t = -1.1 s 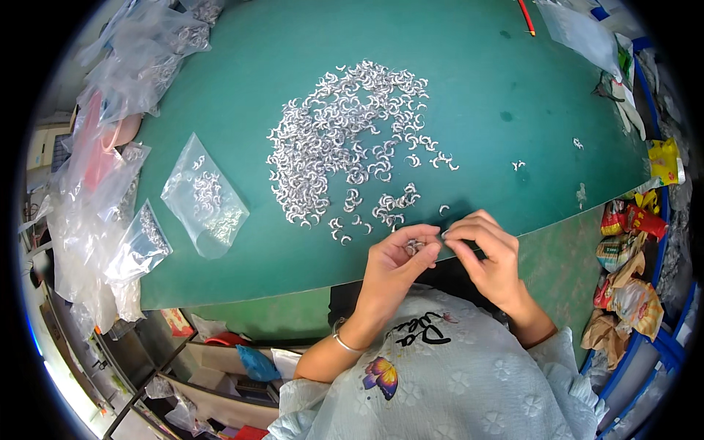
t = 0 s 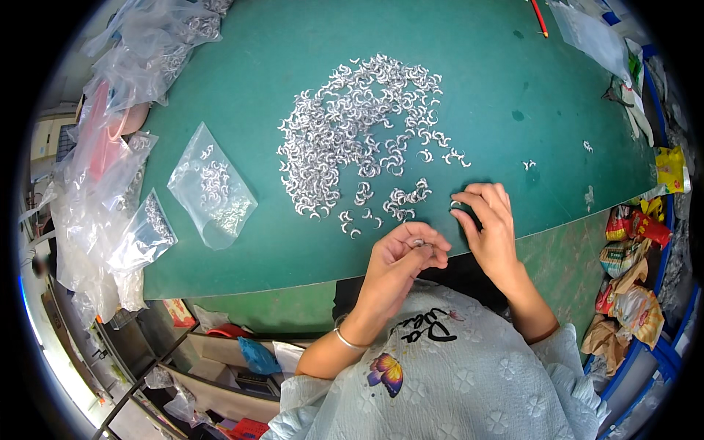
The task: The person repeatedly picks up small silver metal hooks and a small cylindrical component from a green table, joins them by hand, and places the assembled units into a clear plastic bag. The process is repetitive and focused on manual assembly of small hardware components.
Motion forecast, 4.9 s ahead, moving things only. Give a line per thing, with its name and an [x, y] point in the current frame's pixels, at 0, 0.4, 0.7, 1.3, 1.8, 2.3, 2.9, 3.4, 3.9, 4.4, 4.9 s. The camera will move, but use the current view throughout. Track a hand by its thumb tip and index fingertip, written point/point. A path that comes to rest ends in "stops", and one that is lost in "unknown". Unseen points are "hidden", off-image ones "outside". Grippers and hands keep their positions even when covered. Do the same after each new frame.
handful of silver hooks: [417, 243] [417, 239] [417, 238] [417, 239] [410, 250] [404, 247] [396, 243] [399, 246] stops
small curved silver hook: [454, 203] [456, 205] [455, 205] [444, 229] [446, 244] [449, 252] hidden hidden hidden hidden hidden
small cluster of silver hooks: [421, 188] [421, 188] [421, 188] [421, 188] [421, 188] [421, 188] [420, 198] [442, 194] [451, 190] hidden hidden
left hand: [430, 243]/[439, 235] [434, 238]/[440, 230] [434, 238]/[439, 229] [439, 244]/[441, 223] [438, 251]/[440, 239] [444, 262]/[443, 250] [406, 242]/[415, 234] [414, 243]/[424, 235] [417, 242]/[426, 234] unknown
right hand: [460, 209]/[463, 199] [464, 209]/[468, 202] [464, 210]/[465, 201] [452, 231]/[449, 211] [450, 250]/[448, 236] [451, 256]/[448, 256] [433, 204]/[429, 189] [452, 197]/[452, 184] [458, 192]/[461, 186] [448, 198]/[447, 181] [444, 201]/[440, 189]

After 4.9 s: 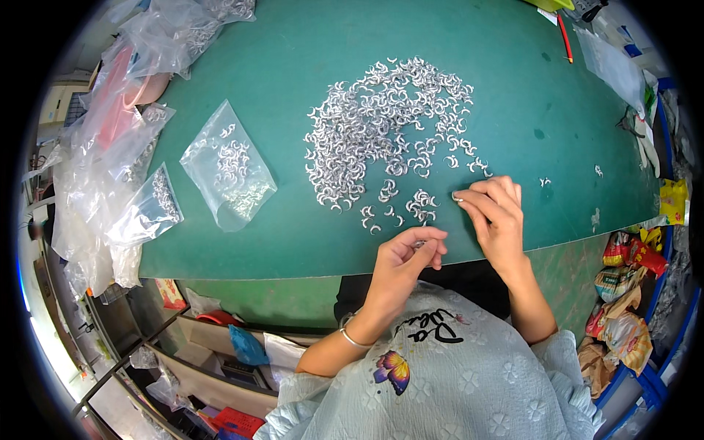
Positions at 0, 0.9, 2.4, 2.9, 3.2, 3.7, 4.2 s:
small curved silver hook: [456, 198] [461, 244] [449, 249] [451, 245] [457, 243] outside hidden
left hand: [435, 242]/[444, 235] [453, 249]/[455, 240] [444, 255]/[445, 248] [442, 251]/[444, 243] [450, 245]/[451, 238] outside [415, 100]/[424, 84]
right hand: [464, 206]/[462, 195] [461, 248]/[468, 233] [456, 252]/[457, 242] [456, 251]/[459, 246] [464, 247]/[466, 241] [470, 225]/[472, 219] [454, 218]/[458, 204]

